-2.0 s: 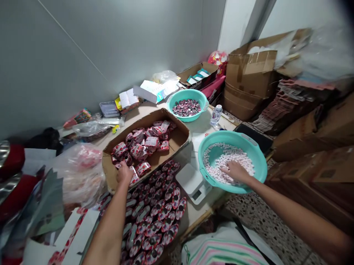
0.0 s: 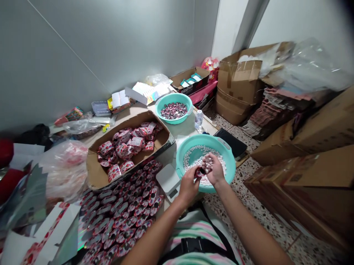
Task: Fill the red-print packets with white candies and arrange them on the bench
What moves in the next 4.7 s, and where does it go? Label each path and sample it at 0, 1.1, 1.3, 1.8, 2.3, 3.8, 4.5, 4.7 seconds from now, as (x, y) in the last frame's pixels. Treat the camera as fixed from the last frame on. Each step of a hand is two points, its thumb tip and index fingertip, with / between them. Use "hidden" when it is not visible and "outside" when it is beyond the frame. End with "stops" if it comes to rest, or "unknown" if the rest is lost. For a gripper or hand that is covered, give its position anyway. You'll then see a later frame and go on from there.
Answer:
red-print candy packet: (199, 174) (197, 175) (198, 175) (197, 175) (195, 181) (196, 167) (189, 171) (193, 171)
handful of white candies: (208, 163) (203, 165) (204, 165) (203, 168) (201, 175) hidden hidden hidden
left hand: (200, 178)/(201, 166) (200, 179)/(200, 167) (200, 180)/(201, 168) (201, 181)/(199, 169) (200, 185)/(198, 173) (200, 173)/(192, 164) (193, 177)/(186, 169) (196, 177)/(191, 168)
right hand: (209, 153)/(208, 157) (204, 153)/(202, 160) (205, 153)/(202, 159) (203, 153)/(199, 161) (202, 158)/(197, 168) (211, 166)/(212, 166) (202, 167)/(209, 172) (208, 154)/(212, 159)

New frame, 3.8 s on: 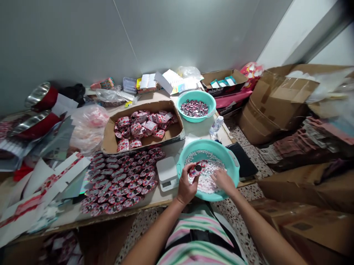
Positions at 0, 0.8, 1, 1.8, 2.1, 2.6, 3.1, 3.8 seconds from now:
red-print candy packet: (196, 169) (189, 170) (192, 172) (206, 179) (205, 179) (203, 177) (200, 177) (195, 174)
handful of white candies: hidden hidden (214, 171) (213, 169) (210, 168) (214, 165) (226, 169) (219, 169)
left hand: (198, 176)/(194, 165) (190, 177)/(187, 167) (193, 178)/(191, 168) (207, 186)/(209, 173) (206, 185)/(208, 173) (204, 184)/(204, 171) (202, 181)/(199, 172) (198, 181)/(192, 170)
right hand: (211, 175)/(212, 174) (202, 171)/(206, 179) (213, 162)/(214, 168) (215, 157)/(213, 165) (212, 156)/(210, 166) (218, 151)/(217, 160) (227, 155)/(226, 161) (218, 160)/(214, 159)

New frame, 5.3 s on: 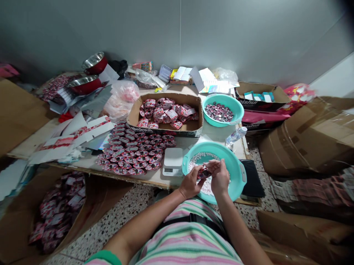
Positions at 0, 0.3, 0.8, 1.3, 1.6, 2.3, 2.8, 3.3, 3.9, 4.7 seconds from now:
red-print candy packet: (203, 174) (202, 170) (197, 163) (177, 157) (168, 152) (164, 155) (159, 158) (158, 155) (154, 156) (162, 155)
handful of white candies: (213, 168) (228, 168) (229, 168) (230, 170) (234, 179) hidden hidden hidden hidden hidden
left hand: (205, 180)/(205, 167) (202, 177)/(202, 164) (197, 170)/(198, 159) (179, 161)/(178, 155) (169, 156)/(167, 149) (166, 159)/(162, 152) (161, 162)/(158, 154) (159, 160)/(158, 152) (156, 161)/(155, 152) (162, 161)/(163, 152)
right hand: (222, 159)/(211, 162) (238, 161)/(226, 161) (238, 162)/(228, 163) (237, 164)/(227, 166) (241, 172)/(232, 174) (221, 175)/(215, 176) unknown

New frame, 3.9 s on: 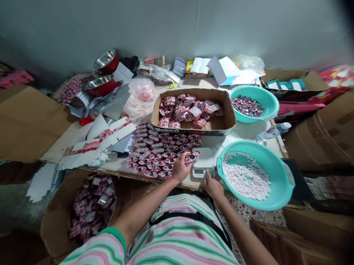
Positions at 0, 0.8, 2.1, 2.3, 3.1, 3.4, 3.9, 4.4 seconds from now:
red-print candy packet: (191, 158) (197, 157) (200, 153) (199, 152) (202, 154) (201, 155) (202, 155) (201, 158)
left hand: (192, 162)/(190, 153) (196, 162)/(196, 153) (200, 157)/(201, 149) (200, 157)/(200, 149) (201, 158)/(202, 149) (201, 159)/(202, 150) (201, 159)/(202, 151) (195, 165)/(193, 156)
right hand: (206, 179)/(208, 171) (204, 181)/(207, 173) (211, 186)/(213, 179) (212, 187)/(213, 181) (243, 184)/(236, 183) (248, 185)/(243, 184) (242, 185)/(238, 188) (240, 185)/(238, 190)

